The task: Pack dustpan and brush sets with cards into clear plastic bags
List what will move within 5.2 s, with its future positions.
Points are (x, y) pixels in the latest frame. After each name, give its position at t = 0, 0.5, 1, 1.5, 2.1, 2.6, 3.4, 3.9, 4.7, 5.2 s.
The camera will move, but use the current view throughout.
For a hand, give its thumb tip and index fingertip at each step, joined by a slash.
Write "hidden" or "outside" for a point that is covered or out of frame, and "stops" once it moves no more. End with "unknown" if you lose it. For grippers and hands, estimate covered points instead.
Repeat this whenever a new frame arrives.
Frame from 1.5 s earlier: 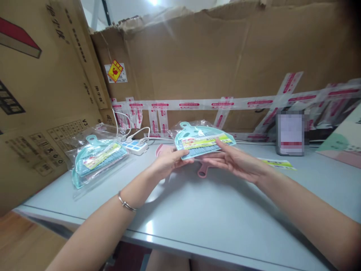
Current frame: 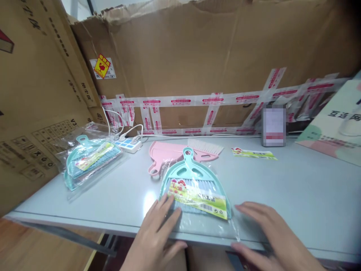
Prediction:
bagged teal dustpan and brush set: (195, 192) (193, 204) (198, 198) (200, 203) (194, 203) (191, 200) hidden hidden (322, 163) (322, 163)
pink dustpan: (165, 154) (165, 154) (165, 154) (165, 154) (165, 154) (165, 154) (165, 154) (165, 154) (160, 165) (174, 195)
pink brush with white bristles: (203, 152) (203, 152) (203, 152) (203, 152) (203, 152) (203, 152) (203, 152) (203, 152) (199, 153) (215, 150)
left hand: (178, 234)/(182, 210) (176, 240)/(180, 244) (174, 232)/(180, 237) (167, 240)/(175, 240) (162, 223)/(166, 230) (163, 212)/(160, 207) (178, 221)/(173, 202) (157, 187)/(159, 172) (142, 188)/(135, 192) (147, 169)/(149, 168)
right hand: (234, 233)/(233, 210) (254, 256)/(237, 254) (252, 246)/(240, 242) (257, 250)/(247, 251) (234, 229)/(231, 224) (222, 213)/(227, 202) unknown

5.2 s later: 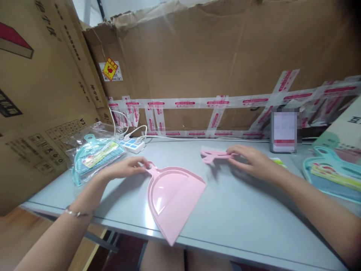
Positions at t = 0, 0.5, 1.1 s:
pink dustpan: (174, 197) (172, 184) (179, 164)
pink brush with white bristles: (217, 154) (246, 137) (200, 163)
left hand: (148, 169)/(150, 169) (174, 156)/(173, 153) (179, 150)/(180, 150)
right hand: (230, 160)/(228, 159) (263, 131)/(264, 135) (218, 157)/(217, 161)

